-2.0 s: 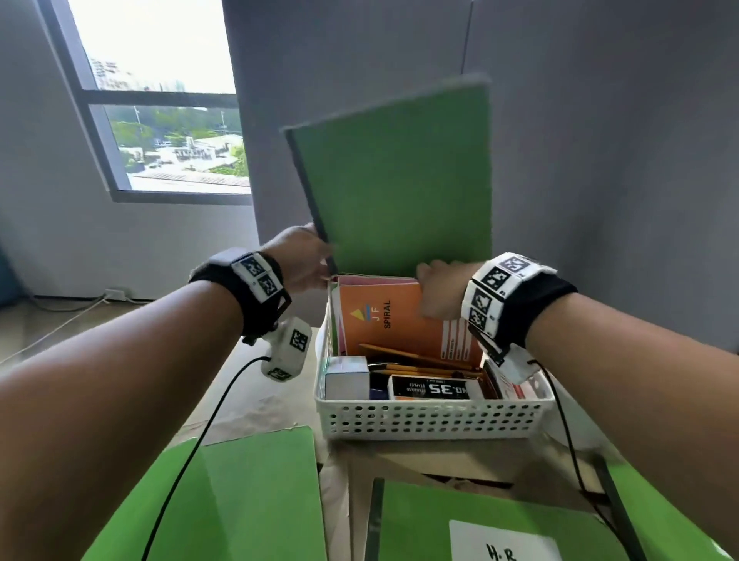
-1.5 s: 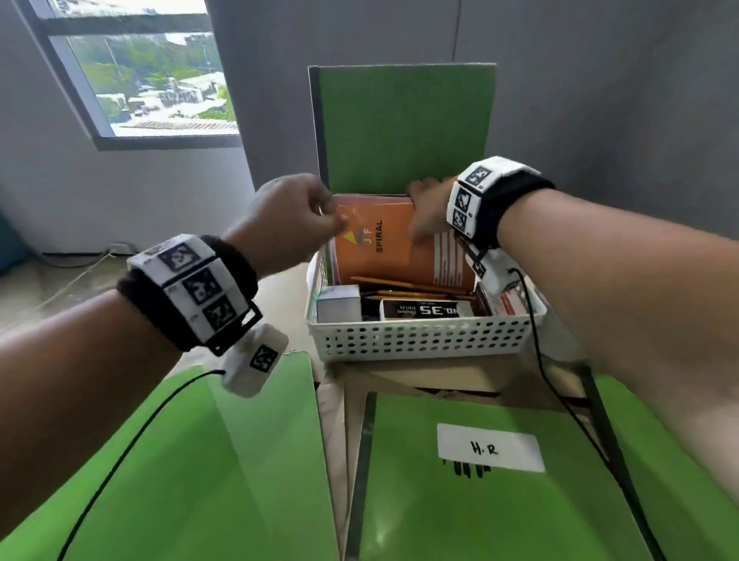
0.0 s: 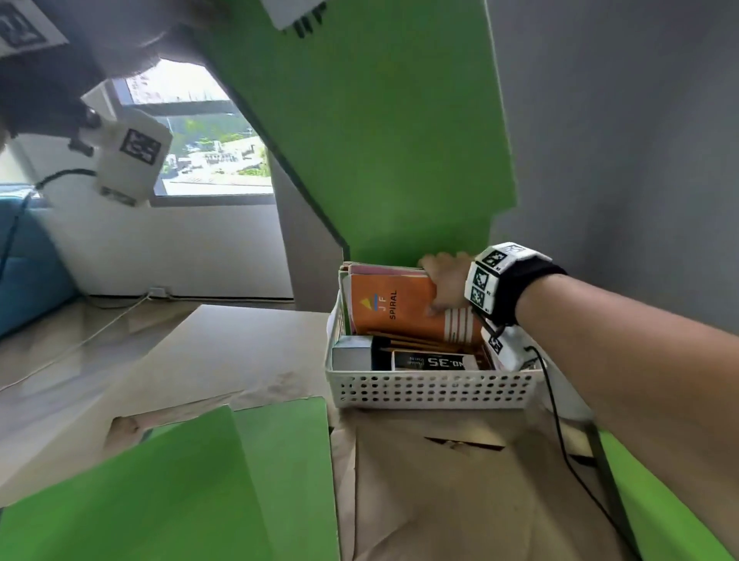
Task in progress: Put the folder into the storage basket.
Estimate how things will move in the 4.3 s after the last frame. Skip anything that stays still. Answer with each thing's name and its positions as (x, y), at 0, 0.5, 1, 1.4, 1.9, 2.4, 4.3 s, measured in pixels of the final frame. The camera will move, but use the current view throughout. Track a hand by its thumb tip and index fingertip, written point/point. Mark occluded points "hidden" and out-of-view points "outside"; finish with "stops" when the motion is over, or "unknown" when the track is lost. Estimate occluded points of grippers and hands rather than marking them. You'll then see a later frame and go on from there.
plain green folder: (144, 509) (144, 509) (144, 509) outside (134, 515) (234, 472) (332, 149)
right hand: (427, 318)/(431, 277) (423, 314)/(426, 269) (426, 308)/(428, 265) (423, 312)/(428, 266) (422, 315)/(428, 268) (423, 314)/(427, 267) (437, 330)/(435, 271)

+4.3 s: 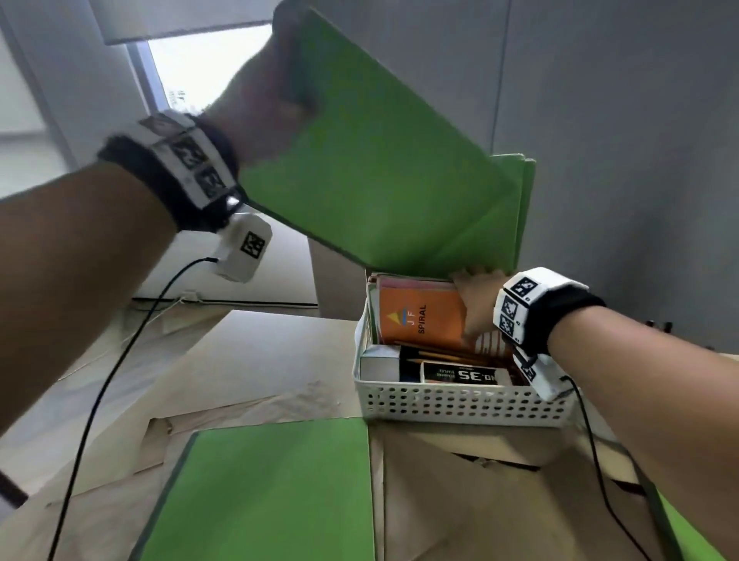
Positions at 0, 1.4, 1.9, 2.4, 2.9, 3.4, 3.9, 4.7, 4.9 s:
plain green folder: (369, 162) (515, 209) (515, 209) (515, 209) hidden hidden hidden hidden hidden
plain green folder: (266, 503) (261, 538) (345, 368) (435, 189) (467, 228) (453, 238) stops
green folder labeled ADMIN: (687, 534) (687, 534) (687, 534) (687, 534) (687, 534) (687, 534) outside (633, 485) (477, 298)
left hand: (314, 104)/(318, 37) (276, 505)/(298, 430) unknown

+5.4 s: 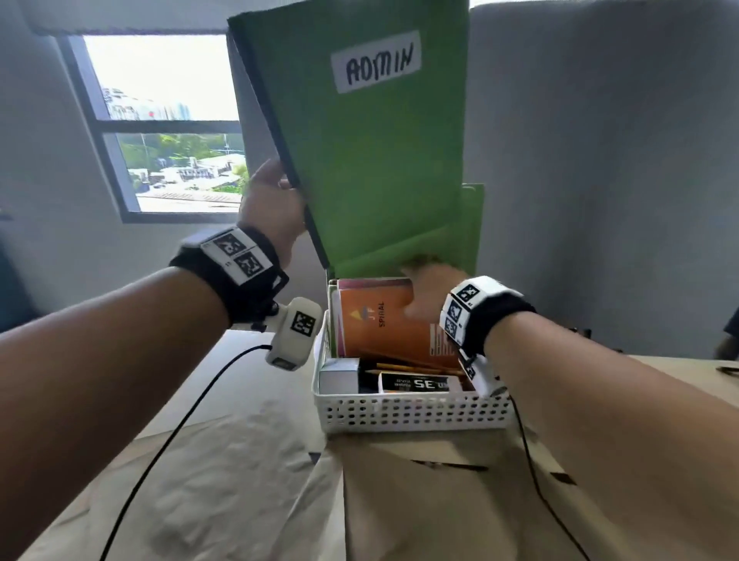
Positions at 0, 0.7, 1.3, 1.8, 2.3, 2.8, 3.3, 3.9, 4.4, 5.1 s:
green folder labeled ADMIN: (369, 139) (411, 256) (403, 261) stops
bunch of brown envelopes: outside outside outside outside outside outside outside outside (409, 451) (369, 143)
stack of notebooks with orange cover: (393, 319) (391, 328) (395, 325) (398, 335) (398, 335) (398, 335) (398, 335) (398, 335) (397, 329) (396, 323)
left hand: (312, 197)/(318, 165) (342, 280)/(348, 281) (319, 296)/(310, 318) (338, 487)/(361, 458) (315, 487)/(337, 445) (323, 491)/(346, 447) (334, 465)/(357, 455) (345, 486)/(367, 467) (353, 393)/(368, 378) (317, 188)/(319, 181)
right hand: (401, 315)/(403, 287) (406, 331)/(409, 296) (417, 315)/(418, 283) (633, 482)/(608, 456) (712, 556)/(679, 461) outside (563, 464)/(552, 425) (536, 462)/(524, 433) (401, 250)/(384, 173) (405, 341)/(416, 308)

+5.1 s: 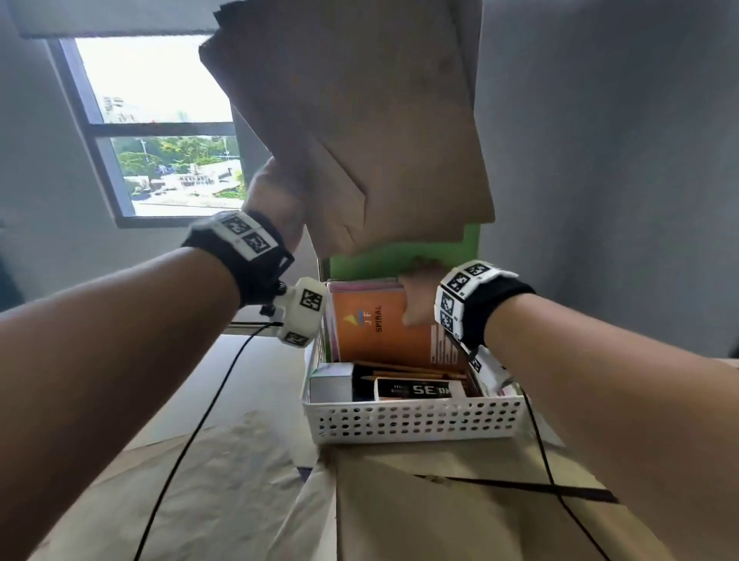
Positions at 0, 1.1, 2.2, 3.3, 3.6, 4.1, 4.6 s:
bunch of brown envelopes: (358, 127) (360, 183) (401, 251) (392, 251) stops
bunch of brown envelopes: (416, 520) (416, 520) (416, 520) outside outside outside outside
left hand: (305, 180)/(307, 174) (307, 246)/(316, 221) (320, 307)/(323, 318) outside/(296, 522) (228, 548)/(258, 510) outside outside/(101, 535)
right hand: (403, 343)/(414, 308) (402, 345)/(403, 284) (413, 325)/(407, 301) outside/(448, 502) (436, 482)/(415, 421) (299, 540)/(327, 510) (300, 532)/(283, 514)

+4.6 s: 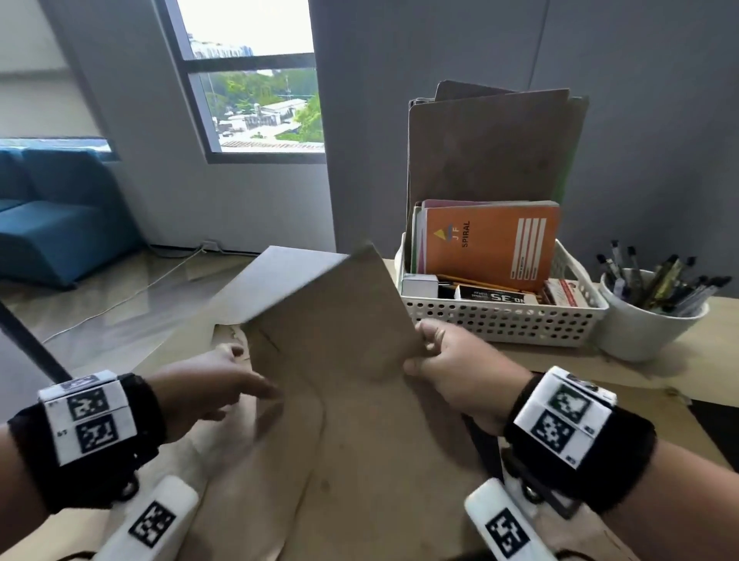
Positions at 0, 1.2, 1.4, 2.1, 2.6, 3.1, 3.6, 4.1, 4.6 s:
bunch of brown envelopes: (352, 416) (489, 127) (509, 84) (497, 168) (492, 160) (498, 166) stops
bunch of brown envelopes: (219, 463) (219, 463) (219, 463) (219, 463) (219, 463) (275, 404) (389, 365) (512, 211) (486, 159)

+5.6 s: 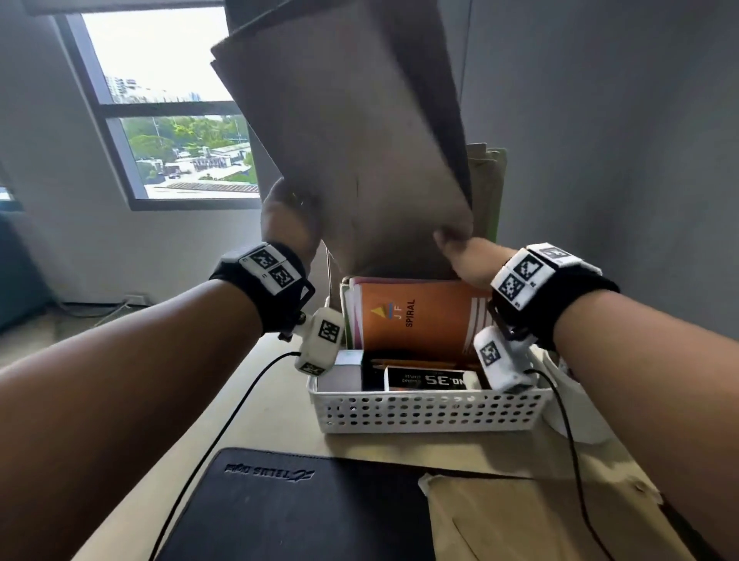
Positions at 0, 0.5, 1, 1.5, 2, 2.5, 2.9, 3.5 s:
bunch of brown envelopes: (364, 139) (393, 194) (418, 236) (410, 231) (410, 231) (410, 231) (410, 231) hidden
brown envelope with taped corners: (554, 523) (554, 523) (554, 523) (554, 523) outside (402, 332) (368, 75) (414, 209)
left hand: (311, 199)/(307, 190) (340, 256)/(342, 259) (339, 281)/(333, 279) (343, 259)/(339, 255) (394, 442)/(382, 427) (326, 295)/(333, 295) (287, 98)/(298, 98) (344, 228)/(355, 221)
right hand: (443, 234)/(456, 256) (461, 218)/(520, 228) (448, 295)/(423, 275) (435, 286)/(431, 254) outside/(481, 487) (497, 187)/(518, 123) (419, 282)/(415, 242) (413, 304)/(422, 286)

